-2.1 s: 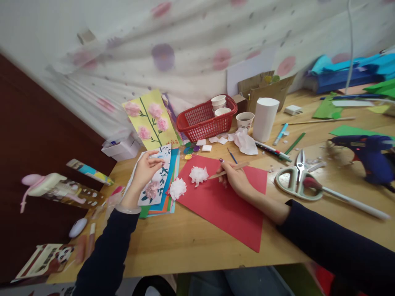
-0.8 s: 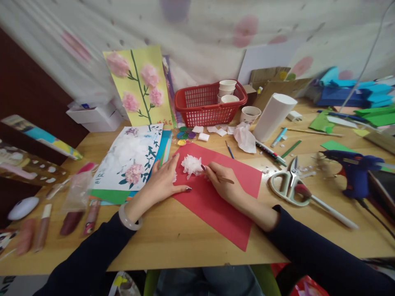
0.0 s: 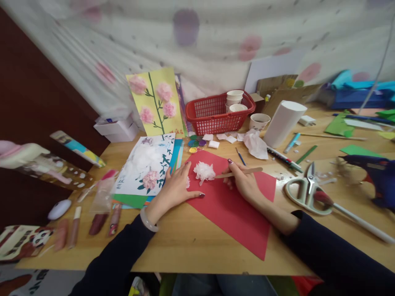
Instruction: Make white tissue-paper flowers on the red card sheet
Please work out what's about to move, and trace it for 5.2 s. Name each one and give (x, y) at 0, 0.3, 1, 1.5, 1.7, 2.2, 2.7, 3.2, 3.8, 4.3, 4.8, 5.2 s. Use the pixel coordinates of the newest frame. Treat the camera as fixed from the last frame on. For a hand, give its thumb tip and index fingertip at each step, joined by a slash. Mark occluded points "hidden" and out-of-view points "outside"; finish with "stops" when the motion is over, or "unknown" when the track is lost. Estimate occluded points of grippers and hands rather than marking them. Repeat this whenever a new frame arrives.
wooden craft stick: (238, 173) (239, 171) (237, 174) (235, 174) (236, 174) (235, 180) (225, 183) (234, 172) (239, 168) (234, 173) (239, 176) (234, 182)
small white tissue square: hidden hidden (150, 160) (210, 172) (208, 170) hidden hidden hidden hidden hidden hidden hidden
small white tissue square: hidden hidden hidden hidden hidden hidden hidden hidden (153, 159) (191, 179) (210, 170) hidden
left hand: (202, 194)/(193, 163) (156, 161)/(158, 151) (156, 165)/(150, 153) (207, 186)/(212, 171) (204, 178)/(210, 166) (203, 190)/(198, 159) (202, 193)/(196, 160) (202, 194)/(195, 162) (151, 164)/(150, 156) (188, 175)/(186, 159) (207, 177)/(210, 165) (204, 184)/(201, 159)
right hand: (228, 159)/(227, 176) (228, 158)/(228, 173) (226, 162)/(225, 177) (225, 161)/(222, 174) (228, 160)/(223, 174) (219, 170)/(222, 181) (213, 170)/(221, 179) (223, 159)/(223, 173) (228, 153)/(226, 169) (221, 162)/(221, 175) (229, 162)/(228, 178) (220, 171)/(226, 182)

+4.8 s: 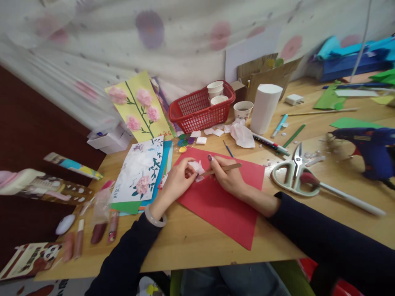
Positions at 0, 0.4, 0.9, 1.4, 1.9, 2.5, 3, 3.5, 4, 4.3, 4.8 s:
wooden craft stick: (220, 169) (217, 176) (214, 177) (223, 165) (217, 161) (223, 169) (220, 173) (215, 180) (213, 182) (211, 179) (215, 172)
small white tissue square: hidden hidden hidden hidden hidden (156, 159) (194, 168) hidden hidden hidden hidden
left hand: (195, 174)/(196, 162) (192, 182)/(185, 158) (193, 191)/(180, 157) (181, 182)/(175, 162) (149, 159)/(148, 148) (157, 159)/(150, 146) (192, 177)/(192, 163) (192, 182)/(186, 159) (195, 189)/(185, 161) (195, 189)/(186, 162) (194, 188)/(184, 158)
right hand: (208, 157)/(211, 173) (202, 167)/(211, 177) (200, 167)/(207, 176) (211, 151)/(212, 168) (211, 147)/(209, 163) (207, 158)/(209, 177) (201, 166)/(206, 180) (198, 174)/(206, 182) (195, 175)/(204, 181) (193, 172)/(202, 180) (200, 161)/(204, 175)

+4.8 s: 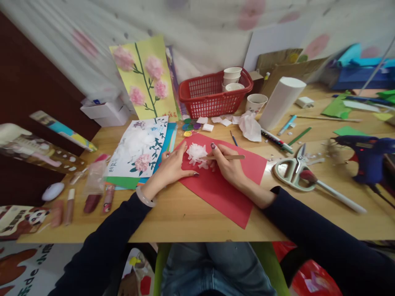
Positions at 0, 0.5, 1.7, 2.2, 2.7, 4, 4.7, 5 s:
wooden craft stick: (225, 157) (224, 158) (230, 156) (223, 162) (212, 153) (226, 155) (224, 156) (221, 155)
small white tissue scrap: hidden hidden hidden hidden hidden (205, 161) (198, 165) (196, 171)
left hand: (196, 172)/(189, 141) (196, 172)/(189, 144) (196, 172)/(189, 144) (195, 172)/(189, 145) (196, 172)/(190, 145) (203, 165)/(205, 157) (191, 166)/(198, 167) (193, 171)/(195, 170)
right hand: (211, 144)/(211, 159) (212, 145)/(212, 161) (219, 141)/(215, 157) (207, 151)/(210, 162) (197, 146)/(206, 156) (215, 147)/(211, 158) (218, 141)/(214, 158) (208, 150)/(207, 160)

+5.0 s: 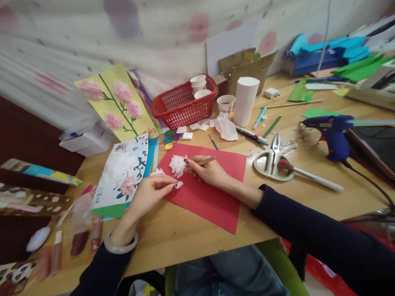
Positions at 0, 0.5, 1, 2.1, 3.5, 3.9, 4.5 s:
wooden craft stick: (202, 162) (202, 159) (200, 164) (174, 153) (226, 157) stops
blue hot glue gun: (332, 132) (332, 132) (332, 132) (332, 132) (330, 129) (273, 148) (199, 173)
small white tissue scrap: (178, 184) (184, 171) (180, 167) hidden hidden hidden hidden
left hand: (175, 185)/(178, 183) (179, 174)/(183, 173) (177, 171)/(178, 165) (181, 179)/(172, 160) (181, 178)/(188, 169) (177, 172)/(188, 168) (177, 171)/(188, 168)
right hand: (186, 161)/(188, 171) (188, 158)/(191, 169) (186, 166)/(185, 173) (173, 164)/(178, 170) (310, 134)/(323, 140) unknown

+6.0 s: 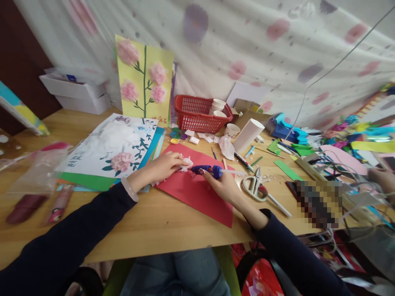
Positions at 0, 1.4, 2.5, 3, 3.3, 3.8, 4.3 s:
blue hot glue gun: (208, 172) (205, 173) (209, 172) (209, 174) (211, 170) (218, 169) (287, 168)
left hand: (180, 166)/(190, 166) (181, 166)/(190, 165) (179, 166)/(189, 165) (179, 166)/(187, 162) (179, 165)/(187, 162) (179, 164)/(186, 162) (173, 157)/(178, 156)
right hand: (202, 171)/(198, 175) (198, 174)/(199, 180) (202, 172)/(198, 176) (201, 174)/(201, 182) (202, 167)/(206, 187) (208, 164)/(208, 186) (276, 161)/(270, 171)

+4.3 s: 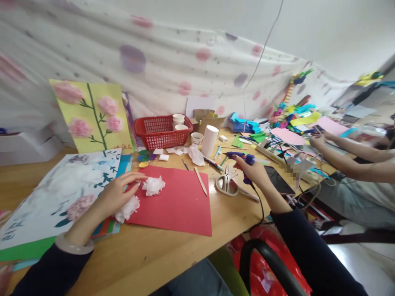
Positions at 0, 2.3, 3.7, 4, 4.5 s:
wooden craft stick: (201, 181) (201, 168) (189, 169) (189, 168) (189, 172)
blue hot glue gun: (243, 160) (250, 165) stops
small white tissue square: hidden (99, 150) (173, 185) (173, 188) (173, 189)
left hand: (140, 183)/(146, 180) (107, 152)/(106, 152) (171, 189)/(166, 190) (171, 191)/(165, 190) (173, 191)/(174, 188)
right hand: (233, 157)/(234, 166) (192, 158)/(194, 166) (181, 185)/(187, 185) (180, 186)/(186, 183) (179, 188)/(186, 186)

